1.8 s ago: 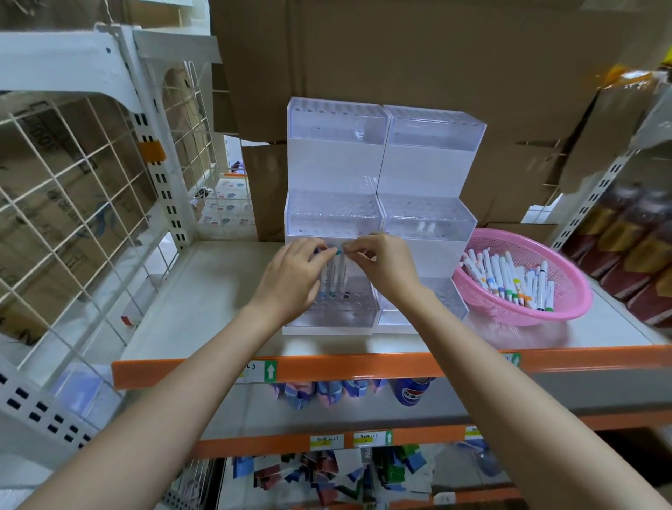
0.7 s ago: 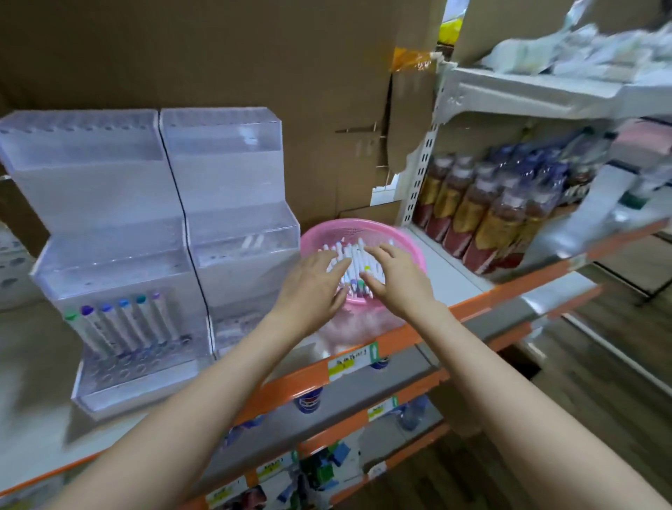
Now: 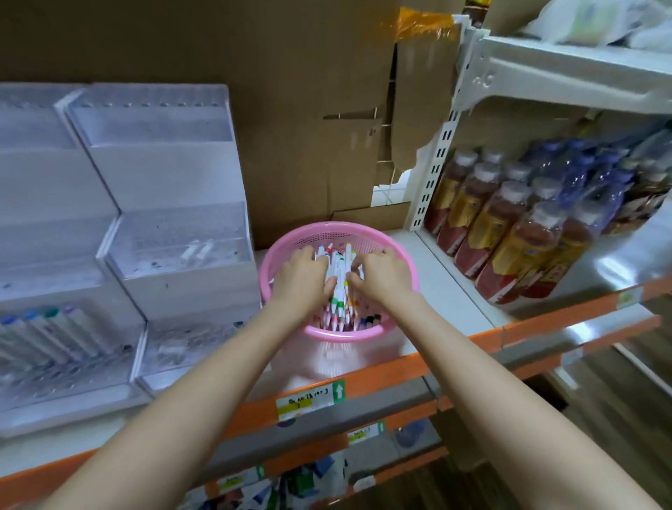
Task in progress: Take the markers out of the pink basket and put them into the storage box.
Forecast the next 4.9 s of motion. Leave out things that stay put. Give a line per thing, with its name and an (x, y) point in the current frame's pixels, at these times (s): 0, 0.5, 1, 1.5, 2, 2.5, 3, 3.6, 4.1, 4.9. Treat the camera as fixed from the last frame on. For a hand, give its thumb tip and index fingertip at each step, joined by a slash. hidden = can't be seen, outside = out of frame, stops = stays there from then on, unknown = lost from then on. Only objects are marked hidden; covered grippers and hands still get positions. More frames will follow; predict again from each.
white marker with blue cap: hidden hidden hidden (326, 258) (325, 234) (201, 252) (78, 294) (98, 305) (100, 310) (107, 325)
white marker with yellow cap: hidden hidden (357, 264) (338, 249) (340, 241) (224, 250) (106, 281) (94, 287) (95, 293) (101, 304)
left hand: (332, 271)/(321, 264) (330, 279)/(327, 281) (342, 289)/(324, 269) (334, 274)/(331, 227) (329, 257)/(335, 209) (206, 262)/(191, 216) (73, 283)/(40, 262) (82, 295)/(58, 281) (81, 295)/(65, 284) (86, 310)/(75, 307)
right hand: (353, 270)/(358, 271) (347, 278)/(359, 281) (342, 277)/(362, 284) (339, 272)/(339, 258) (338, 268)/(331, 211) (222, 270)/(218, 204) (110, 287)/(86, 233) (104, 296)/(80, 250) (98, 299)/(91, 259) (111, 304)/(93, 271)

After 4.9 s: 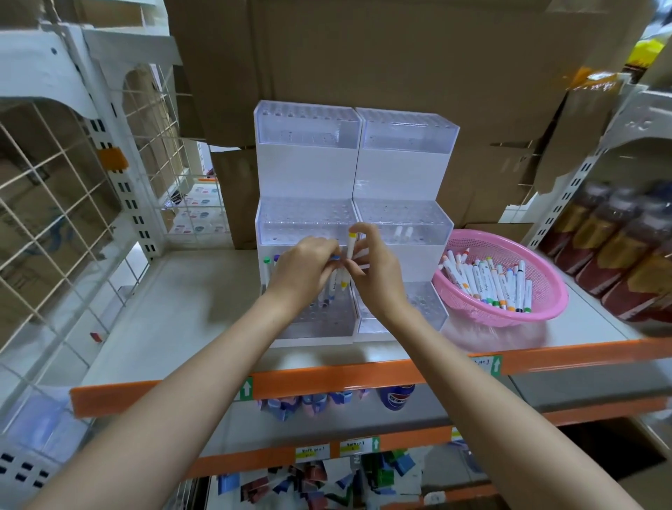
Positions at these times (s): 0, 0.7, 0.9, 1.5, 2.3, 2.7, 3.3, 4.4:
white marker with yellow cap: (349, 259) (349, 262) (348, 262) (346, 265) (342, 280) (343, 281) (345, 276) (345, 276)
left hand: (338, 262)/(332, 258) (331, 269)/(330, 266) (327, 266)/(329, 261) (307, 282)/(318, 260) (302, 290)/(318, 259) (309, 288)/(320, 260) (437, 301)/(438, 272) (464, 269)/(464, 257)
right hand: (347, 262)/(349, 234) (348, 263)/(351, 237) (349, 262)/(350, 238) (348, 262)/(349, 245) (347, 268)/(349, 260) (345, 267)/(347, 258) (458, 285)/(458, 260) (495, 267)/(486, 249)

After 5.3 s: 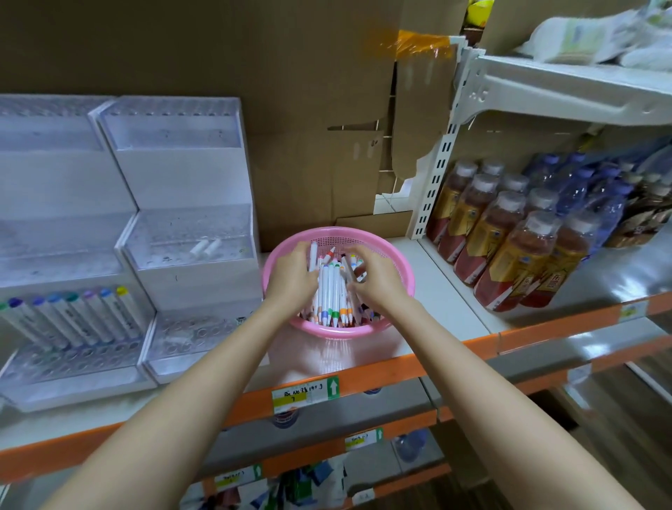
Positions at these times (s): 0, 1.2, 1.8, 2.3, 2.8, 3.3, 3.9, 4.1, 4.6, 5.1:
white marker with grey cap: (313, 258) (121, 283) outside outside outside outside outside outside outside outside
white marker with black cap: (358, 271) (181, 273) (60, 290) (4, 301) (17, 311) (13, 319) (9, 322) (3, 325) (24, 339) (24, 342)
left hand: (315, 270)/(314, 247) (146, 269)/(125, 235) (6, 290)/outside outside outside outside (5, 329)/outside (10, 331)/outside (3, 334)/outside outside
right hand: (350, 279)/(344, 248) (171, 278)/(167, 228) (51, 298)/(38, 249) outside (12, 315)/(1, 277) (15, 307)/(4, 284) (6, 307)/(4, 286) outside (24, 329)/(16, 311) (27, 320)/(21, 309)

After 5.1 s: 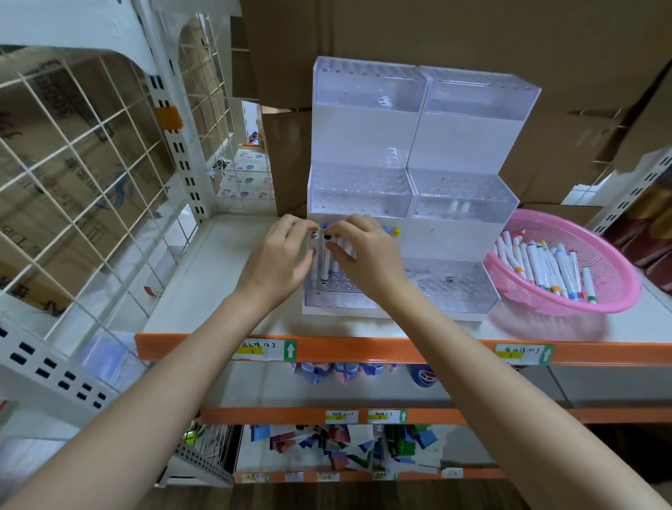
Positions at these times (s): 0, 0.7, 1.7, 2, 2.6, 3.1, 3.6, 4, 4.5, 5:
white marker with dark purple cap: hidden hidden hidden hidden hidden (536, 244) (580, 227) (567, 210) (423, 210) (343, 213)
white marker with pale cap: hidden hidden hidden hidden hidden (558, 253) (585, 236) (561, 216) (445, 218) (360, 220)
left hand: (310, 251)/(313, 229) (345, 267)/(351, 235) (562, 269)/(557, 245) (547, 262)/(534, 244) (534, 260)/(522, 248) (535, 255)/(535, 230) (570, 233)/(589, 211) (551, 221)/(573, 190) (423, 213)/(429, 187) (345, 214)/(347, 194)
right hand: (331, 242)/(330, 233) (370, 247)/(373, 221) (567, 268)/(573, 240) (550, 261)/(551, 256) (555, 267)/(561, 263) (565, 266)/(558, 239) (579, 248)/(588, 214) (551, 225)/(570, 189) (436, 223)/(448, 186) (352, 223)/(358, 191)

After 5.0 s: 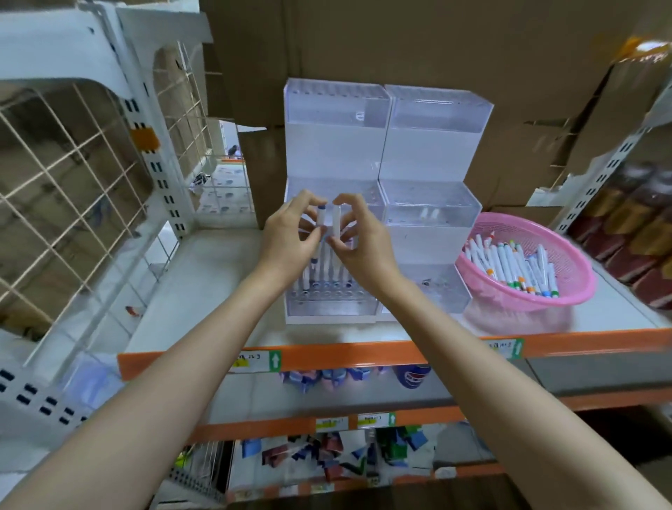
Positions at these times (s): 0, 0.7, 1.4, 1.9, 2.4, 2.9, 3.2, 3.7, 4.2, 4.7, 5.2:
white marker with dark purple cap: (319, 226) (317, 246) (318, 253) (316, 262) (316, 270) stops
white marker with pale cap: (336, 231) (331, 241) (332, 247) (330, 249) (329, 254) (326, 267) stops
left hand: (321, 226)/(323, 208) (319, 235)/(316, 220) (321, 238)/(316, 227) (318, 246)/(315, 236) (313, 265)/(312, 252) (302, 263)/(313, 246) (301, 267)/(315, 245) (326, 274)/(332, 246) (441, 294)/(448, 263) (522, 270)/(517, 249) (502, 264)/(483, 249)
right hand: (329, 234)/(333, 204) (324, 236)/(334, 216) (330, 238)/(337, 222) (329, 239)/(335, 222) (328, 242)/(335, 225) (331, 259)/(329, 243) (334, 261)/(332, 247) (349, 269)/(349, 242) (469, 289)/(480, 255) (531, 268)/(534, 246) (512, 261)/(523, 256)

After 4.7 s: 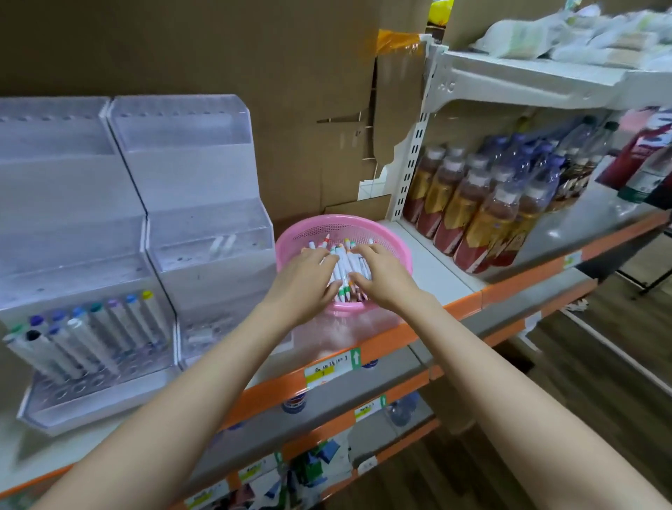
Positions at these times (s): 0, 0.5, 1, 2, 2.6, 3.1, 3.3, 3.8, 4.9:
white marker with salmon-orange cap: hidden hidden hidden (322, 257) (322, 240) (204, 273) (134, 286) (74, 307) (91, 347)
white marker with orange cap: hidden hidden hidden (345, 251) (341, 240) (237, 260) (176, 276) (108, 299) (108, 313)
left hand: (338, 278)/(334, 255) (329, 271)/(313, 258) (305, 268)/(315, 271) (330, 254)/(318, 230) (330, 239)/(322, 211) (213, 266)/(201, 230) (144, 280)/(125, 243) (82, 301)/(63, 265) (92, 321)/(82, 320)
right hand: (351, 271)/(353, 246) (340, 265)/(351, 256) (355, 257)/(363, 269) (344, 261)/(339, 226) (333, 247)/(334, 204) (233, 267)/(228, 216) (173, 283)/(162, 228) (93, 303)/(91, 252) (103, 305)/(95, 273)

